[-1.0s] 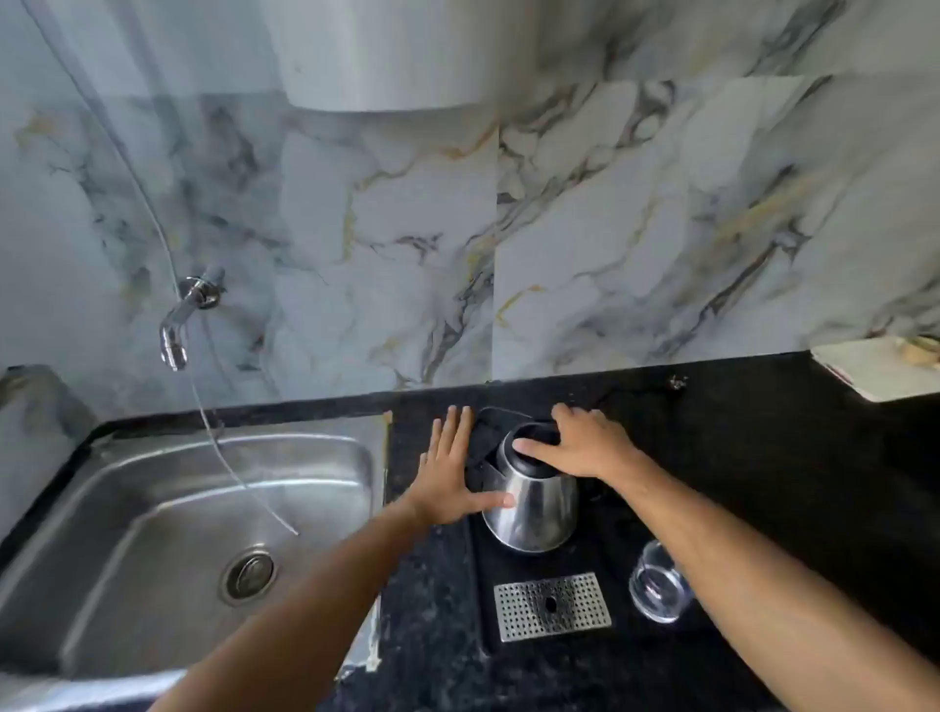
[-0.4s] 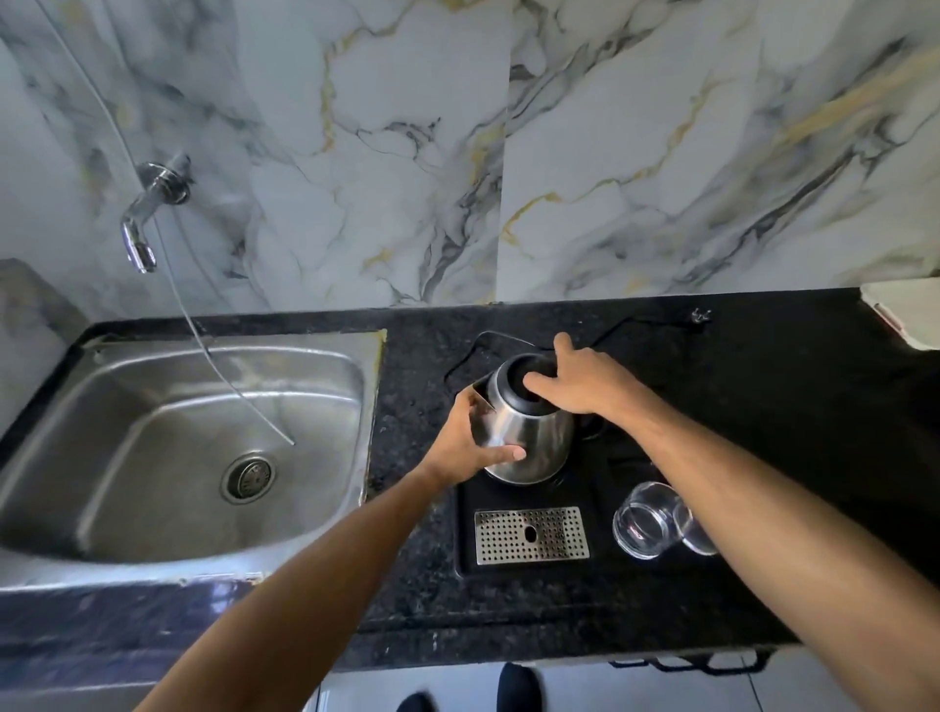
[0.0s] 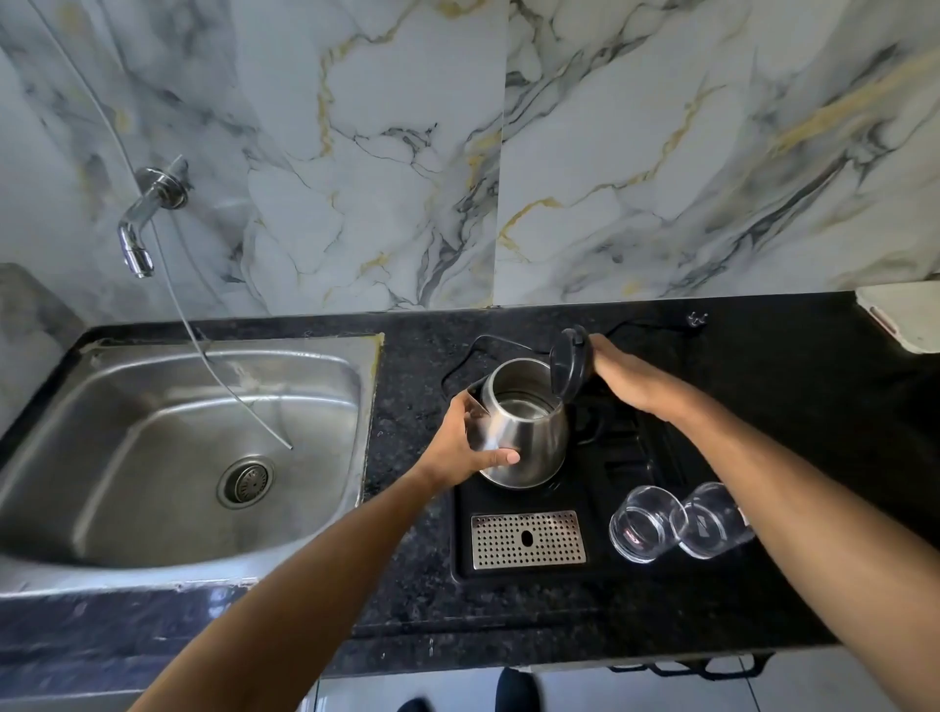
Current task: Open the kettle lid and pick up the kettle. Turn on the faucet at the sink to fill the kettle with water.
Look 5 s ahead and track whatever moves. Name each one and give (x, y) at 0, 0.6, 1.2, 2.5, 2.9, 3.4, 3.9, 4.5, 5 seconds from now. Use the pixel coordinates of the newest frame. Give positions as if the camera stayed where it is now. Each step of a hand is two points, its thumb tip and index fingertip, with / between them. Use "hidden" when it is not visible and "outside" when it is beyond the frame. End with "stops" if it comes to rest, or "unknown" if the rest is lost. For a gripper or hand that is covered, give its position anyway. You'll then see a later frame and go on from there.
stainless steel kettle with black lid: (524, 424) (479, 384) (216, 353) (150, 334) (149, 336) stops
left hand: (518, 458)/(487, 408) (469, 401)/(439, 354) (187, 354)/(193, 312) (113, 222)/(142, 250) (113, 222)/(142, 245) (120, 224)/(144, 246) (127, 246)/(140, 249) (141, 262)/(137, 252) (154, 258)/(136, 248)
right hand: (573, 338)/(568, 360) (524, 275)/(522, 344) (245, 246)/(275, 306) (184, 248)/(212, 304) (183, 247)/(207, 307) (189, 248)/(208, 307) (179, 244)/(197, 303) stops

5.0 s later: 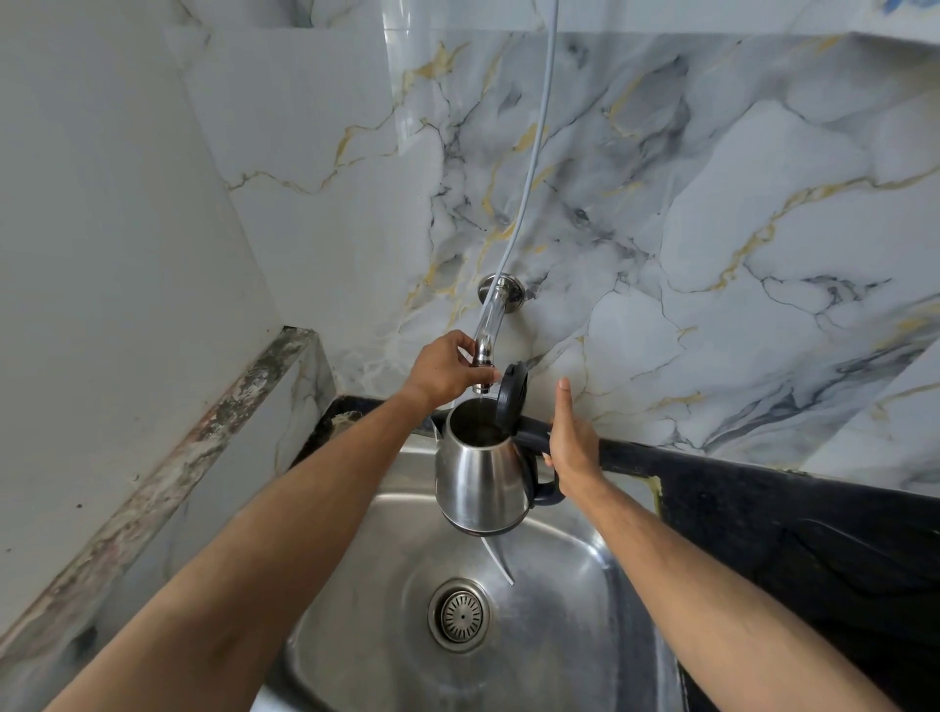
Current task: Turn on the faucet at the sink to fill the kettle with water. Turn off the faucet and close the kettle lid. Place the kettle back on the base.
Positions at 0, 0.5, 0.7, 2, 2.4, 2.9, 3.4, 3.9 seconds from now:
stainless steel kettle with black lid: (482, 471) (491, 485) (507, 506) (887, 664) outside outside outside outside
left hand: (499, 376)/(477, 359) (406, 323)/(451, 360) (497, 381)/(490, 380) (878, 565)/(741, 528) outside outside outside outside
right hand: (559, 377)/(543, 440) (573, 389)/(563, 456) (595, 403)/(581, 465) outside outside outside outside outside

